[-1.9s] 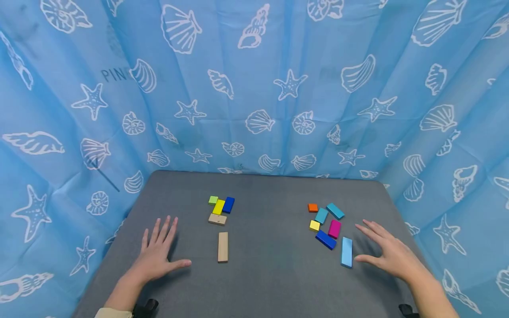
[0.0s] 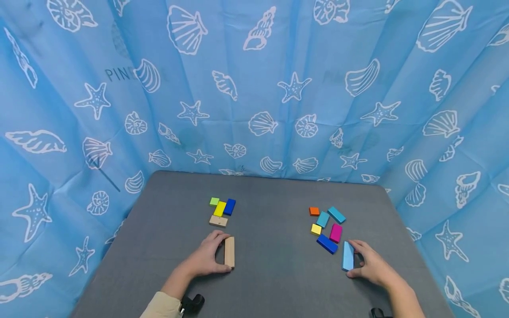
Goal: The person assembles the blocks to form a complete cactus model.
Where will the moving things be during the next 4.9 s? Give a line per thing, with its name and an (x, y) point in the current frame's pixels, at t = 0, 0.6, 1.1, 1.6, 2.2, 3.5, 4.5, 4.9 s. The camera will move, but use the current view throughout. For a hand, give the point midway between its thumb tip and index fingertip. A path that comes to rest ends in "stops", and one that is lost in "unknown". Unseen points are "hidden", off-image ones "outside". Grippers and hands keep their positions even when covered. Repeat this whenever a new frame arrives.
long natural wood block: (229, 253) (245, 256) (260, 263) (273, 272) stops
long light blue block: (348, 255) (348, 255) (348, 256) (349, 256) (332, 241) (278, 241) stops
left hand: (237, 251) (252, 255) (269, 263) (282, 272) (281, 273) (279, 276) (282, 262) (283, 263)
right hand: (351, 257) (352, 257) (352, 257) (352, 257) (336, 243) (281, 241) (292, 233) (316, 231)

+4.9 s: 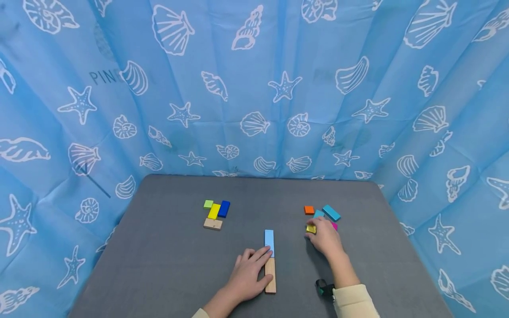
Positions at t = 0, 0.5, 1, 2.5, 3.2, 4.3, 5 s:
small yellow square block: (311, 228) (310, 228) (296, 222) (268, 225) stops
right hand: (311, 230) (314, 229) (300, 224) (271, 225) (287, 224) (324, 238) (323, 241)

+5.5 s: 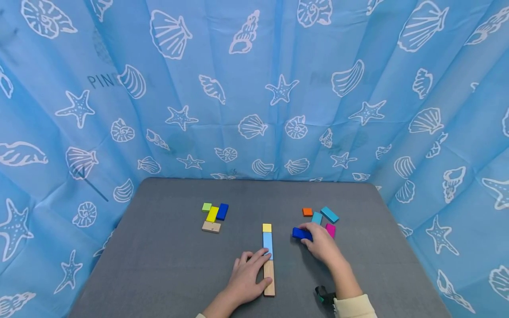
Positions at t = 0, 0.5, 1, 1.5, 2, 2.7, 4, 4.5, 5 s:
dark blue rectangular block: (301, 234) (288, 235) (280, 238) stops
magenta rectangular block: (331, 231) (331, 231) (331, 231) (331, 231) (331, 231) (330, 232) (325, 228) (308, 224) (294, 221)
right hand: (305, 234) (291, 235) (284, 239) (283, 237) (300, 230) (326, 231) (330, 229) (313, 224) (299, 221)

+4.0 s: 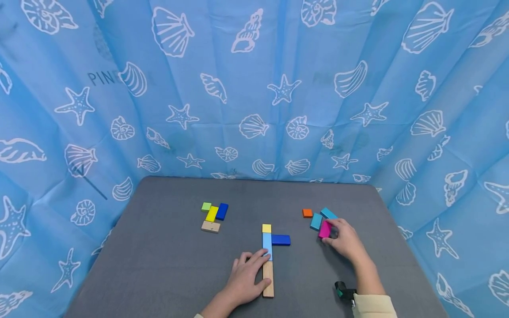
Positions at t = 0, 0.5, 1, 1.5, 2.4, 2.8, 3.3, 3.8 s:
magenta rectangular block: (325, 230) (308, 225) (294, 222) (287, 223) (285, 227) stops
right hand: (330, 230) (313, 225) (299, 222) (292, 223) (289, 226) (293, 222) (314, 215) (330, 211)

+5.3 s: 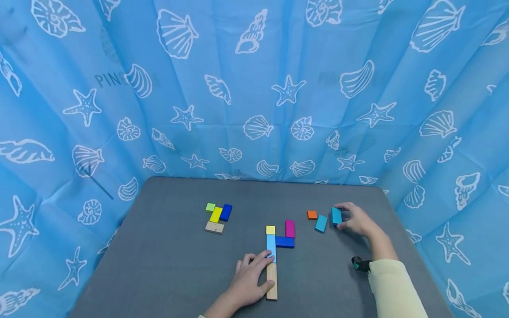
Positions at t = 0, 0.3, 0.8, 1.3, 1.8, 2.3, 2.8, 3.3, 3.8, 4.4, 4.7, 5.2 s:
teal rectangular block: (336, 216) (326, 213) (310, 211) (297, 208) (291, 211) stops
left hand: (282, 269) (281, 269) (281, 270) (282, 269) (282, 269) (281, 269) (281, 269) (281, 269) (282, 269) (267, 249) (250, 233) (234, 212)
right hand: (341, 217) (330, 214) (315, 211) (303, 209) (297, 210) (296, 212) (295, 211) (293, 217) (293, 228) stops

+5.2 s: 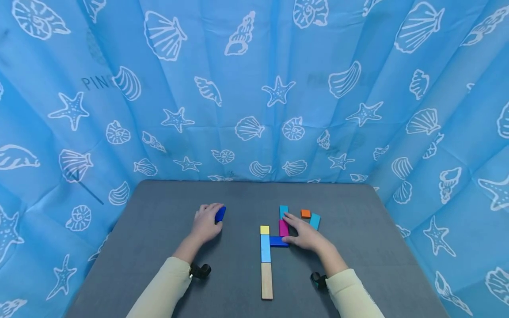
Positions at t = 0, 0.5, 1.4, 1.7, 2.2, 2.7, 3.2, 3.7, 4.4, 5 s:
dark blue rectangular block: (220, 214) (220, 214) (247, 216) (257, 213) (264, 215) stops
left hand: (227, 213) (226, 213) (253, 215) (262, 213) (271, 214) (271, 216) (269, 215) (277, 245) stops

